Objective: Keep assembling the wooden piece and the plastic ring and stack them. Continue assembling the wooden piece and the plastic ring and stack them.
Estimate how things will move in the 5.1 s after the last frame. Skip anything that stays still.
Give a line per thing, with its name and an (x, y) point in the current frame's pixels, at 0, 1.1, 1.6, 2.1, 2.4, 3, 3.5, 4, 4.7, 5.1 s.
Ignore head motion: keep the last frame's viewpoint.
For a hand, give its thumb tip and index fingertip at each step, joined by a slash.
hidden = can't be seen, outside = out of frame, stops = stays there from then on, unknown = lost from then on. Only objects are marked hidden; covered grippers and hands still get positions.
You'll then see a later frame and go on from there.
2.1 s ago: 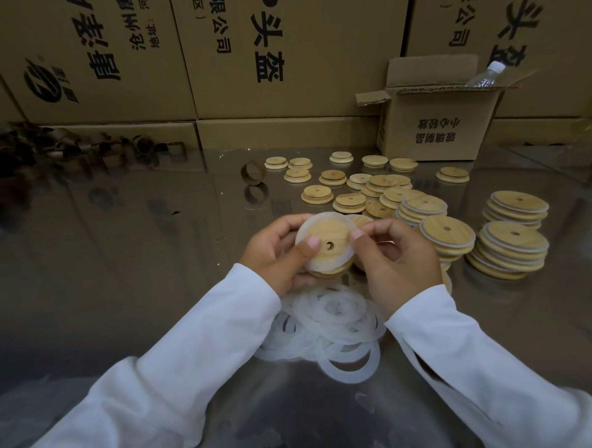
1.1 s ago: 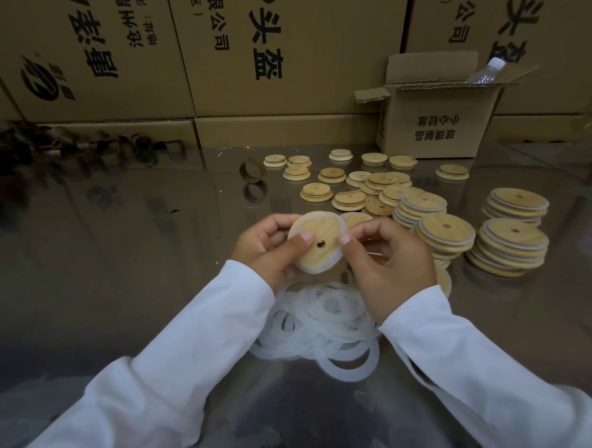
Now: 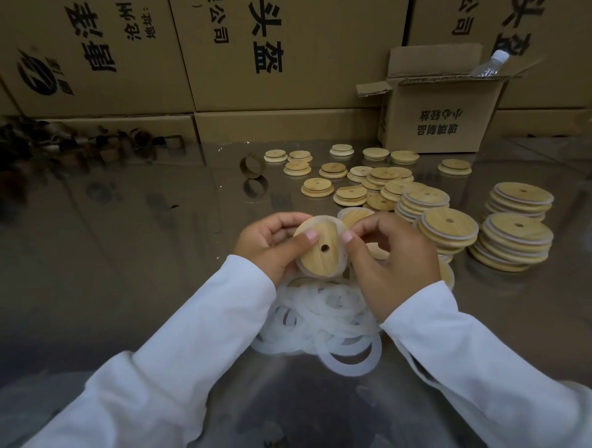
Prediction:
round wooden lid with hole: (322, 247) (320, 252) (319, 248) (312, 240) (314, 240) (310, 237) (310, 240) (290, 223) (323, 238) (323, 238)
translucent white plastic ring: (323, 247) (320, 252) (319, 248) (312, 240) (314, 240) (310, 237) (310, 240) (290, 223) (323, 238) (323, 238)
left hand: (315, 235)/(317, 221) (314, 239)/(320, 223) (311, 237)/(315, 219) (301, 229)/(305, 214) (304, 228)/(306, 213) (296, 224)/(301, 210) (297, 226)/(303, 214) (278, 216)/(278, 201) (313, 193)/(308, 189) (336, 183)/(323, 172)
right hand: (342, 232)/(344, 237) (336, 237)/(340, 237) (341, 233)/(344, 241) (333, 238)/(338, 245) (335, 234)/(341, 242) (334, 238)/(336, 240) (336, 241)/(337, 247) (327, 243)/(335, 237) (314, 266)/(314, 262) (311, 272)/(308, 233)

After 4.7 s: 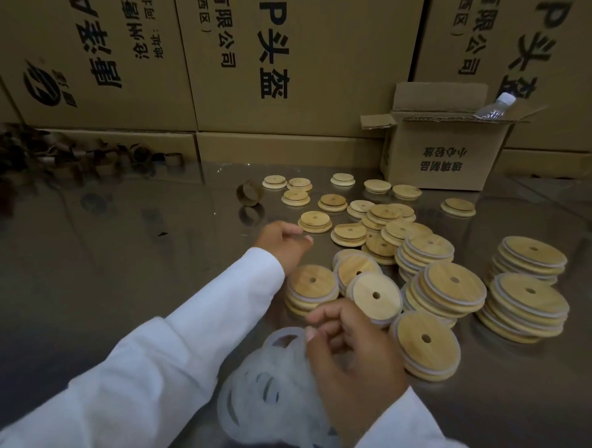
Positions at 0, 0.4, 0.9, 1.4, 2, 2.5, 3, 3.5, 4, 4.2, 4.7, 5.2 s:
round wooden lid with hole: (314, 221) (322, 218) (306, 216) (323, 287) (296, 277) (295, 277) (324, 308) (324, 309) (324, 304) (320, 298) (329, 294) (316, 306)
translucent white plastic ring: hidden hidden hidden hidden hidden (309, 363) (330, 309) (327, 307) (324, 304) (322, 298) (329, 292) (316, 305)
left hand: (309, 234)/(304, 229) (335, 219)/(322, 205) (316, 211)/(305, 191) (351, 286)/(322, 231) (290, 266)/(295, 254) (287, 263)/(292, 253) (312, 272)/(328, 282) (311, 283)/(332, 279) (311, 281)/(325, 280) (306, 275)/(322, 275) (316, 285)/(323, 270) (314, 289)/(321, 282)
right hand: (303, 328)/(303, 330) (298, 343)/(297, 297) (305, 322)/(306, 322) (312, 313)/(321, 290) (317, 331)/(317, 325) (310, 333)/(319, 342) (347, 283)/(355, 288) (345, 284)/(345, 292) (351, 282)/(349, 293) (348, 278)/(348, 288) (355, 279)/(355, 288) (339, 291)/(341, 298)

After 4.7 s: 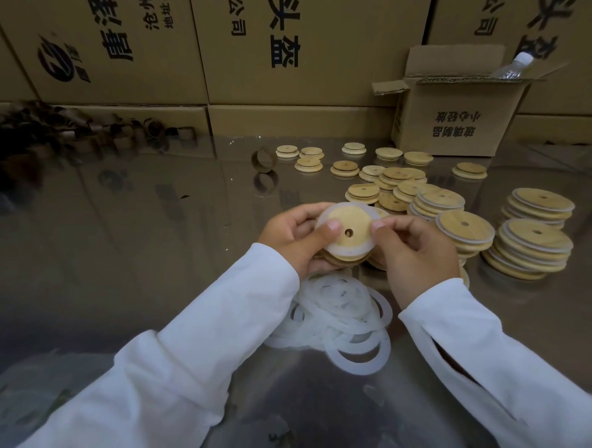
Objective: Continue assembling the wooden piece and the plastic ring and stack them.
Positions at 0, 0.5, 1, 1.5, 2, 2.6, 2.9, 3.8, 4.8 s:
round wooden lid with hole: (348, 232) (336, 243) (335, 236) (338, 250) (336, 242) (337, 238) (338, 241) stops
translucent white plastic ring: (348, 229) (336, 241) (336, 234) (339, 250) (338, 243) (338, 238) (339, 241) stops
left hand: (336, 223)/(342, 211) (334, 228)/(341, 221) (329, 223)/(334, 216) (337, 236)/(342, 228) (332, 229)/(337, 220) (334, 228)/(333, 220) (332, 230)/(331, 223) (339, 241)/(337, 229) (339, 233)/(336, 230)
right hand: (372, 218)/(373, 223) (357, 228)/(360, 230) (356, 227)/(363, 228) (359, 228)/(359, 234) (364, 221)/(366, 229) (361, 221)/(363, 229) (367, 227)/(364, 234) (364, 226)/(369, 237) (362, 225)/(366, 236)

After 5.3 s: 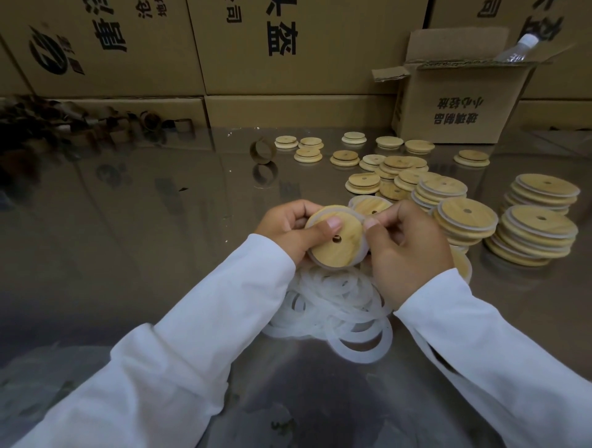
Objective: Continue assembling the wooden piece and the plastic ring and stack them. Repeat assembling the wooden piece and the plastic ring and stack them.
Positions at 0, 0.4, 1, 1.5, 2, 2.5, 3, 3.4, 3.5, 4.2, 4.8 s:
round wooden lid with hole: (336, 237) (332, 231) (328, 229) (324, 224) (324, 223) (309, 205) (340, 211) stops
translucent white plastic ring: (337, 237) (332, 231) (329, 229) (326, 225) (325, 224) (309, 205) (340, 212) stops
round wooden lid with hole: (364, 183) (364, 183) (364, 183) (364, 183) (364, 183) (364, 183) (364, 183) (364, 183) (363, 184) (365, 144) (347, 208)
left hand: (337, 221)/(337, 222) (331, 217)/(330, 219) (326, 212)/(325, 214) (321, 207)/(322, 209) (320, 205)/(318, 208) (308, 193)/(306, 190) (334, 193)/(323, 187) (366, 164)/(358, 156) (376, 170)/(364, 156) (373, 174)/(379, 111) (345, 188)/(336, 185)
right hand: (366, 213)/(368, 226) (353, 219)/(361, 231) (358, 219)/(360, 230) (350, 223)/(350, 239) (344, 235)/(348, 234) (357, 229)/(361, 219) (346, 240)/(347, 233) (338, 250)/(332, 218) (339, 247)/(329, 218) (388, 188)/(379, 188) (355, 215)/(351, 216)

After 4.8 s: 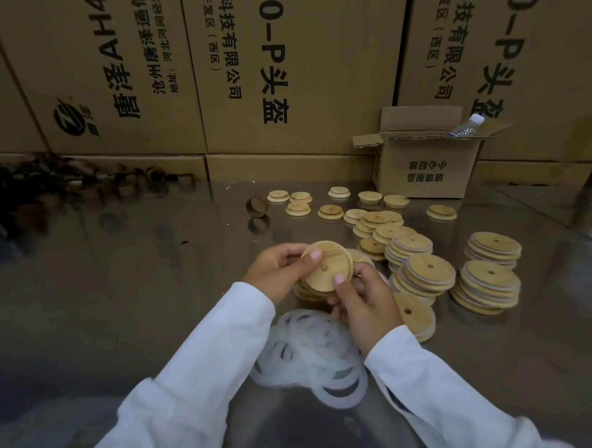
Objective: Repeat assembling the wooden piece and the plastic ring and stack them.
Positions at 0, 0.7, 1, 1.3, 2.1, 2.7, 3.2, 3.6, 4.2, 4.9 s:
round wooden lid with hole: (327, 267) (297, 267) (300, 262) (318, 279) (329, 283) (327, 280) (324, 276) (321, 274) stops
translucent white plastic ring: hidden (314, 337) (318, 323) (334, 282) (330, 278) (328, 276) (324, 272) (323, 269) stops
left hand: (323, 251)/(318, 246) (292, 248)/(299, 249) (292, 245)/(303, 245) (311, 254)/(326, 259) (324, 273)/(331, 265) (318, 267)/(330, 263) (313, 264)/(326, 259) (309, 262)/(323, 254) (309, 261)/(322, 257) (315, 273)/(319, 260)
right hand: (334, 273)/(330, 274) (317, 311)/(316, 311) (318, 299)/(322, 300) (345, 264)/(349, 264) (350, 262)/(350, 261) (349, 262)/(347, 263) (346, 259)/(345, 265) (349, 262)/(343, 269) (346, 262)/(346, 269) (343, 266)/(345, 271)

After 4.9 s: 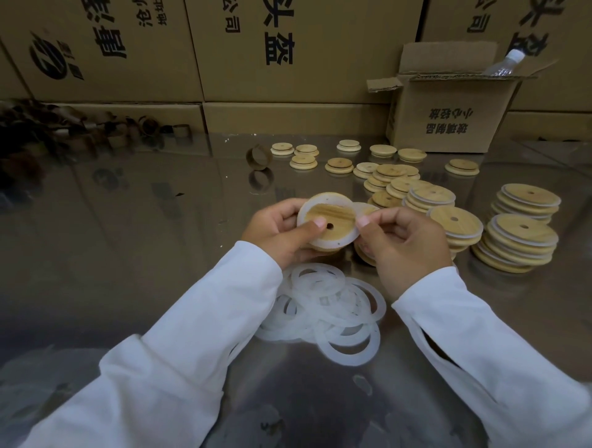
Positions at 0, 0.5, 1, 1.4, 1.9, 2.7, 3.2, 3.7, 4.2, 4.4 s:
round wooden lid with hole: (329, 224) (323, 231) (322, 229) (322, 247) (322, 239) (316, 244) (316, 239) (315, 240) (315, 233) (318, 235)
translucent white plastic ring: (328, 220) (323, 231) (321, 226) (321, 245) (323, 239) (316, 241) (315, 238) (316, 240) (318, 234) (321, 236)
left hand: (324, 222)/(329, 208) (323, 226)/(329, 212) (323, 222)/(324, 214) (329, 232)/(332, 223) (325, 226)/(331, 212) (326, 224)/(328, 222) (325, 222)/(326, 217) stops
right hand: (357, 214)/(359, 219) (348, 219)/(353, 227) (345, 222)/(350, 228) (342, 227)/(345, 235) (349, 225)/(352, 231) (344, 230)/(348, 237) (340, 227)/(345, 236) (340, 232)/(345, 240) (336, 227)/(343, 237) (340, 228)/(346, 241)

